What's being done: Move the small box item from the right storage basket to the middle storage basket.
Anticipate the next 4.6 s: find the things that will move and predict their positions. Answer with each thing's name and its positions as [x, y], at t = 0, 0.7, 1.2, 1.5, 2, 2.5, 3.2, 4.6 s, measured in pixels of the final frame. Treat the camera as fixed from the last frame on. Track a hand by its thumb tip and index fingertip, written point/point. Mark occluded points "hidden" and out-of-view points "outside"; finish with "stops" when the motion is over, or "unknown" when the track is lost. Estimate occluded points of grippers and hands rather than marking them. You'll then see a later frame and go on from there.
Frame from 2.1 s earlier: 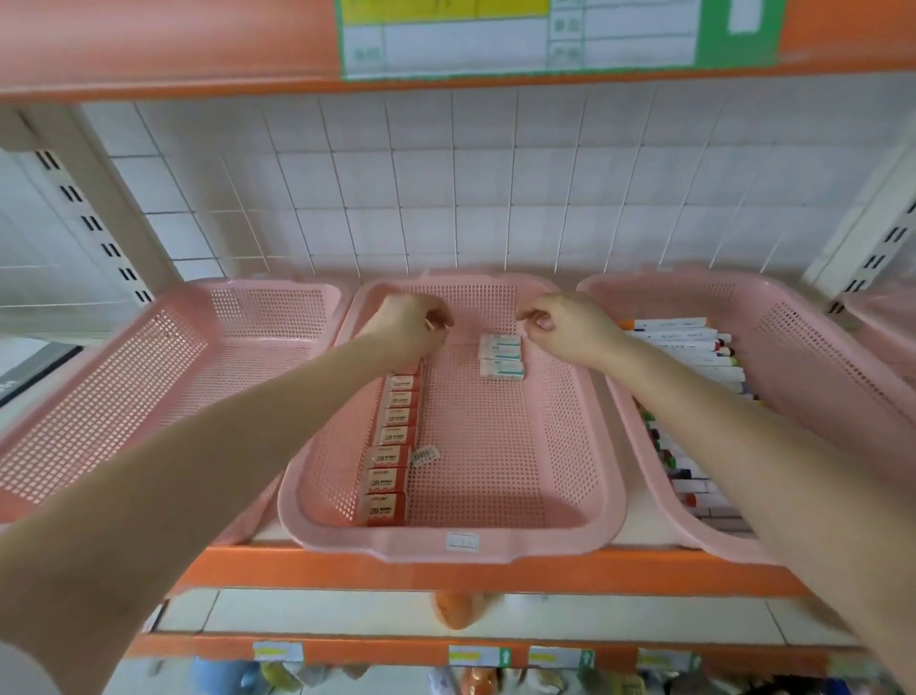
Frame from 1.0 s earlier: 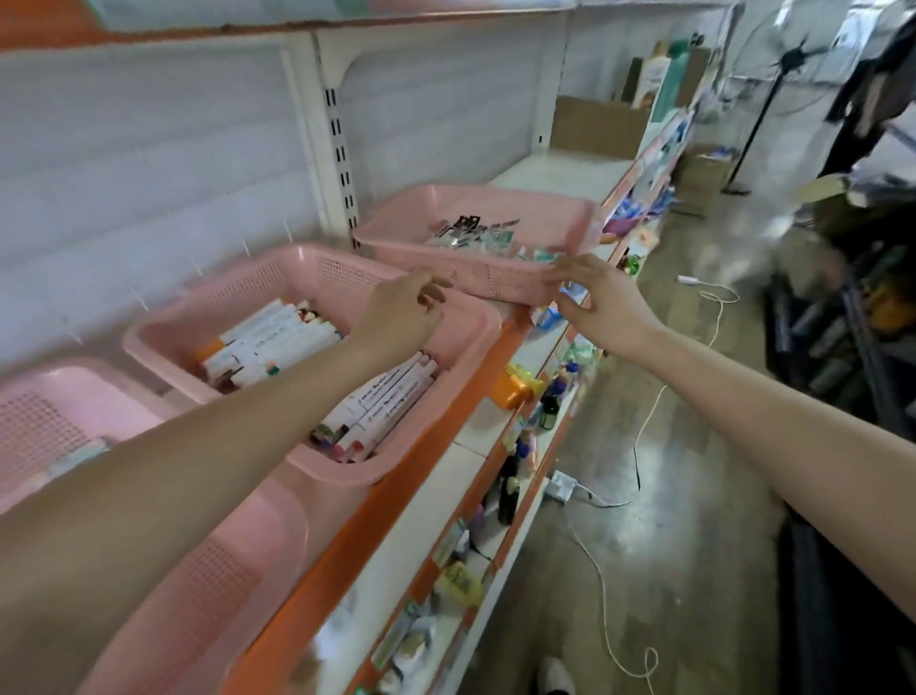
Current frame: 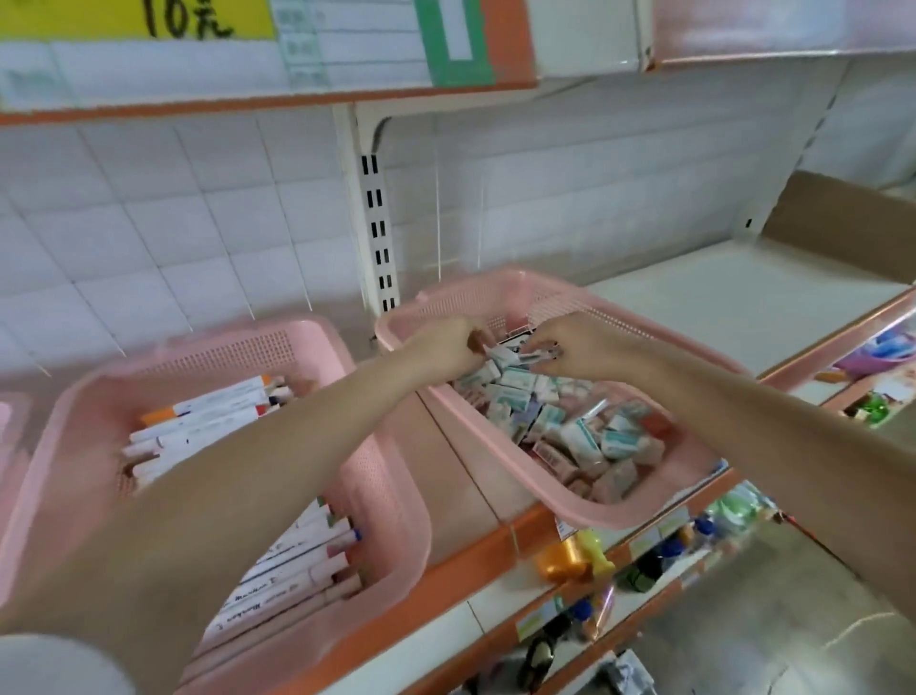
small white and teal eraser box: hidden [531, 374] [399, 316] [162, 360] outside outside outside outside
small white and teal eraser box: hidden [487, 362] [321, 329] [9, 408] outside outside stops
left hand: [479, 359]/[493, 346] [497, 353]/[498, 343] [318, 315]/[323, 299] outside outside outside outside outside
right hand: [531, 367]/[522, 347] [547, 381]/[527, 357] [414, 335]/[397, 307] [178, 384]/[159, 349] outside outside outside outside

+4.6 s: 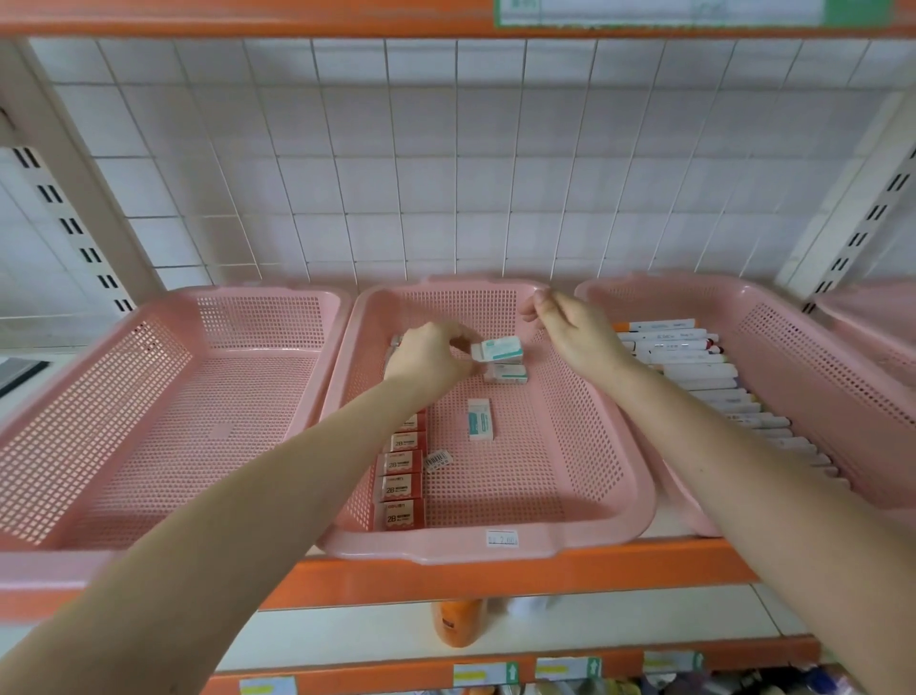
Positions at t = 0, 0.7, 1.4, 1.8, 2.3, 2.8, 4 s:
small white and teal eraser box: [498, 350] [505, 388] stops
small white and teal eraser box: [479, 418] [479, 418] [482, 432] [490, 368] [495, 352] [500, 350] [507, 404]
left hand: [478, 362]/[481, 339] [496, 389]/[478, 369] [461, 427]/[494, 413] [470, 375]/[472, 353] [471, 361]/[474, 344] [478, 366]/[477, 351] [489, 408]/[473, 402]
right hand: [536, 295]/[521, 314] [527, 341]/[513, 342] [518, 364]/[503, 364] [498, 370]/[493, 356] [510, 363]/[503, 340] [503, 355]/[495, 340] [523, 399]/[505, 396]

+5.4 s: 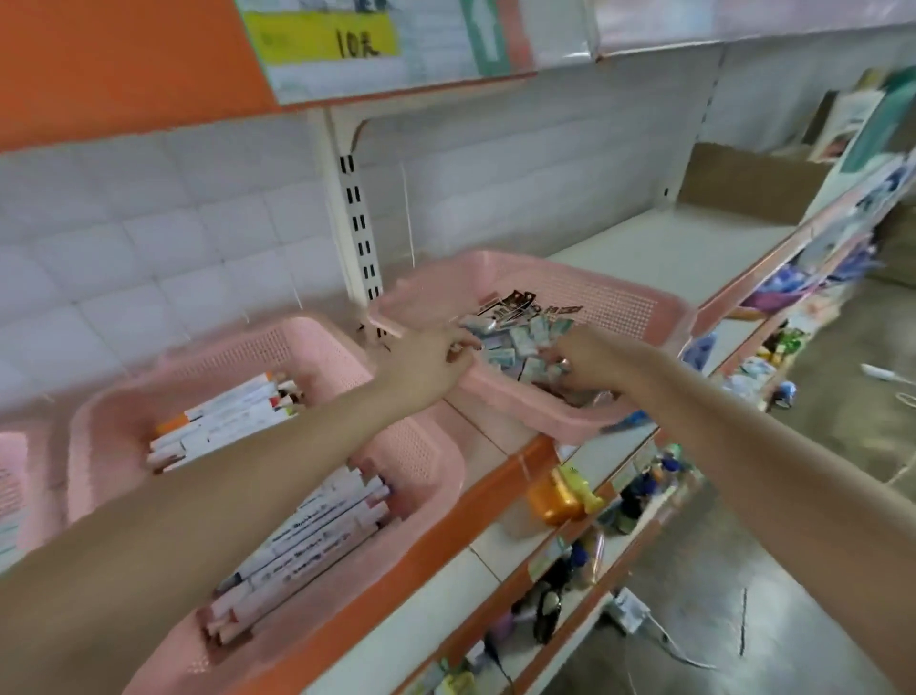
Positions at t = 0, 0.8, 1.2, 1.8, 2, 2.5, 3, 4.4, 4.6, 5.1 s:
small white and teal eraser box: hidden [554, 373] [554, 373] [553, 364] [548, 351] [387, 325] outside [32, 654] [15, 663] [36, 629]
small white and teal eraser box: hidden [504, 355] [513, 332] [501, 322] [505, 306] [279, 349] outside outside outside outside
left hand: [470, 349]/[480, 341] [495, 350]/[509, 346] [514, 339]/[504, 338] [513, 336]/[503, 315] [504, 323]/[506, 294] [283, 376]/[274, 340] outside outside outside outside
right hand: [553, 379]/[543, 363] [550, 361]/[533, 350] [571, 372]/[530, 365] [559, 379]/[530, 360] [554, 362]/[535, 345] [402, 347]/[369, 319] outside [43, 651]/[30, 632] [19, 680]/[21, 639] outside

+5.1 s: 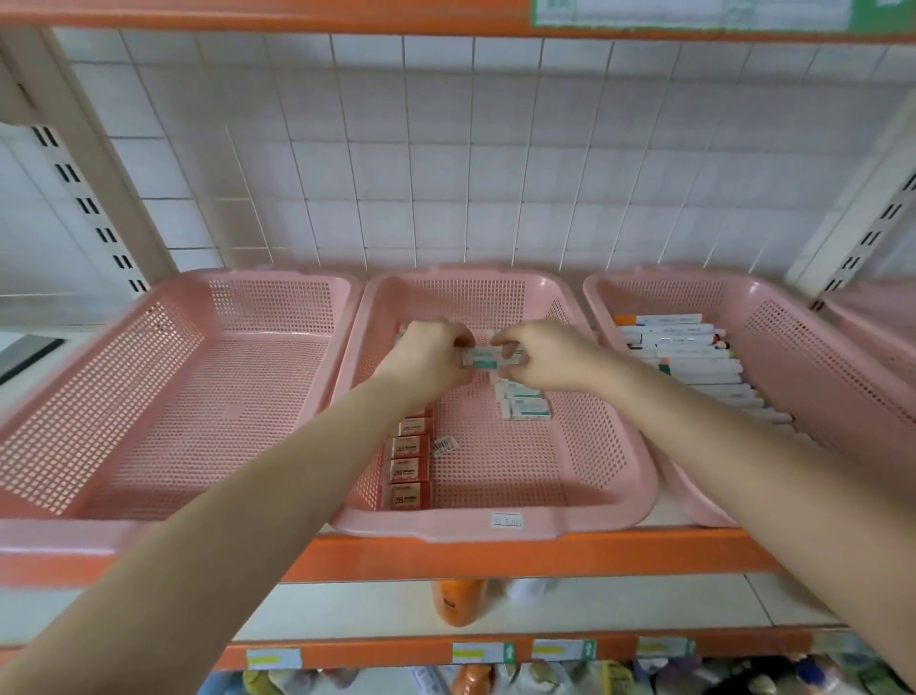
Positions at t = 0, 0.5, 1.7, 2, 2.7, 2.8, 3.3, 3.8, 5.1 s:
small white and teal eraser box: [485, 358] [485, 331] [539, 429] stops
left hand: [468, 364]/[469, 345] [479, 333]/[470, 319] [519, 438]/[513, 412] [482, 383]/[478, 371] [498, 397]/[492, 391] [500, 401]/[494, 395] [505, 419]/[500, 411] [503, 429]/[495, 432] [507, 431]/[504, 425]
right hand: [499, 369]/[488, 342] [499, 338]/[501, 323] [557, 352]/[566, 373] [550, 354]/[554, 371] [552, 351]/[554, 370] [552, 350]/[553, 368] [552, 351]/[554, 368] [550, 351]/[553, 369] [547, 355]/[557, 378]

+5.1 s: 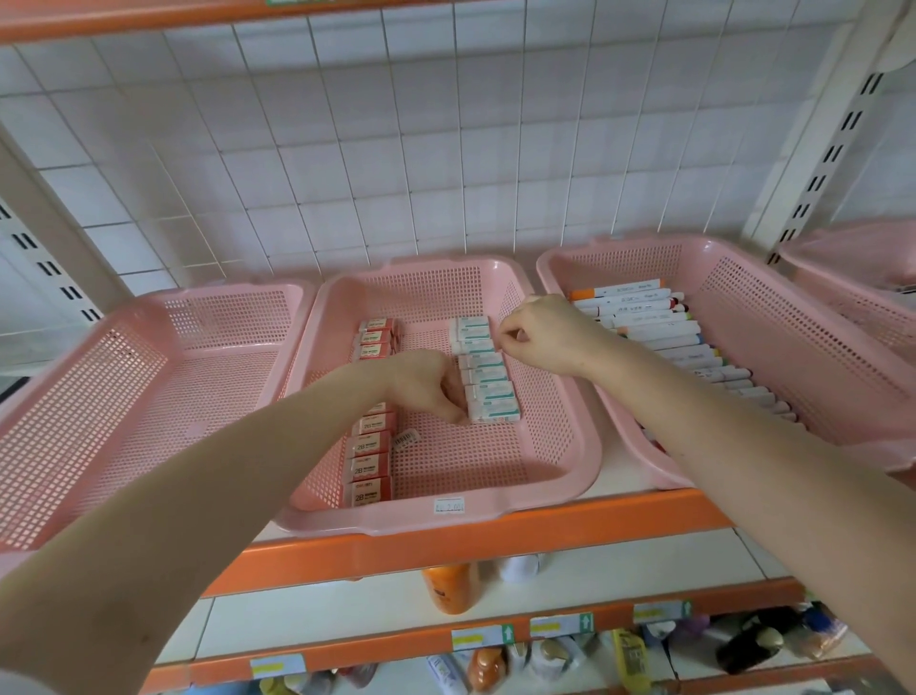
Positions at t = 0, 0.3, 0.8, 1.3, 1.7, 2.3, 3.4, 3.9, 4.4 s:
small white and teal eraser box: hidden hidden hidden hidden hidden hidden outside [833, 275] [539, 294]
small white and teal eraser box: hidden hidden hidden hidden hidden hidden outside [792, 242] [467, 321]
left hand: [467, 417]/[467, 412] [436, 333]/[443, 345] [429, 274]/[445, 306] [431, 268]/[441, 300] [548, 213]/[548, 220] outside outside [763, 264]/[755, 237] [468, 336]/[459, 312]
right hand: [500, 338]/[513, 359] [499, 334]/[508, 353] [501, 333]/[525, 355] [502, 330]/[515, 351] [566, 298]/[560, 305] outside outside [841, 275]/[825, 266] [547, 298]/[535, 287]

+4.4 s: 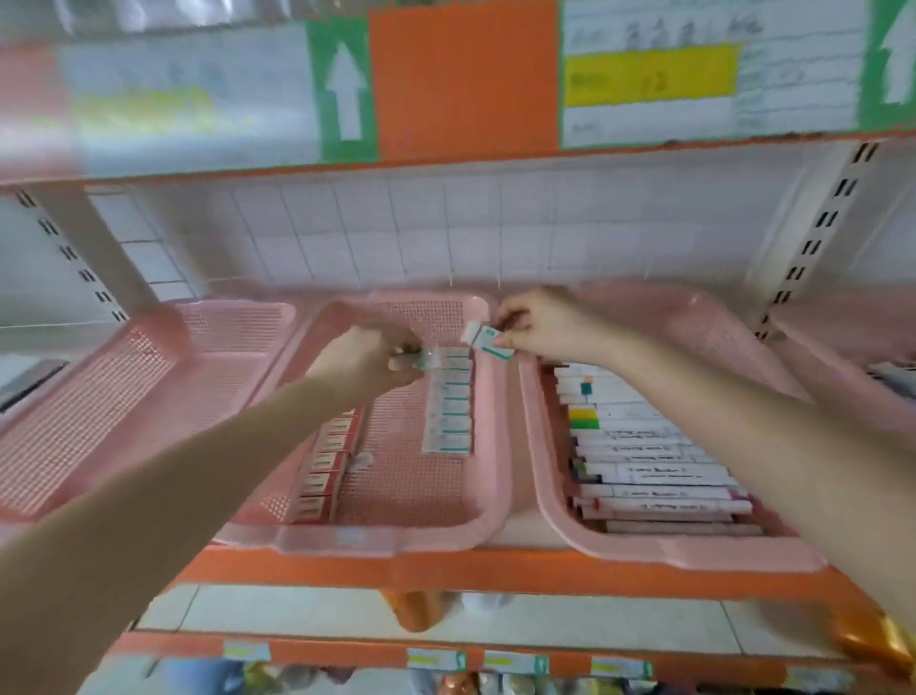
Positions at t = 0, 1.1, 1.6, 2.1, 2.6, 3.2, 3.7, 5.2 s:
small white and teal eraser box: [488, 340] [415, 412] [412, 476] [425, 463] stops
small white and teal eraser box: [415, 360] [385, 440] [380, 436] [375, 433] [370, 429] [354, 372] [365, 391] [438, 471]
left hand: [420, 372]/[419, 347] [413, 415]/[420, 388] [404, 476]/[410, 456] [405, 468]/[390, 447] [344, 424]/[351, 413] [348, 389]/[354, 391] [344, 392]/[343, 344] [423, 476]/[426, 447]
right hand: [495, 344]/[488, 332] [430, 403]/[431, 395] [432, 406]/[441, 403] [441, 404]/[441, 406] [362, 434]/[377, 426] [358, 358]/[355, 338] [344, 372]/[345, 339] [440, 401]/[430, 404]

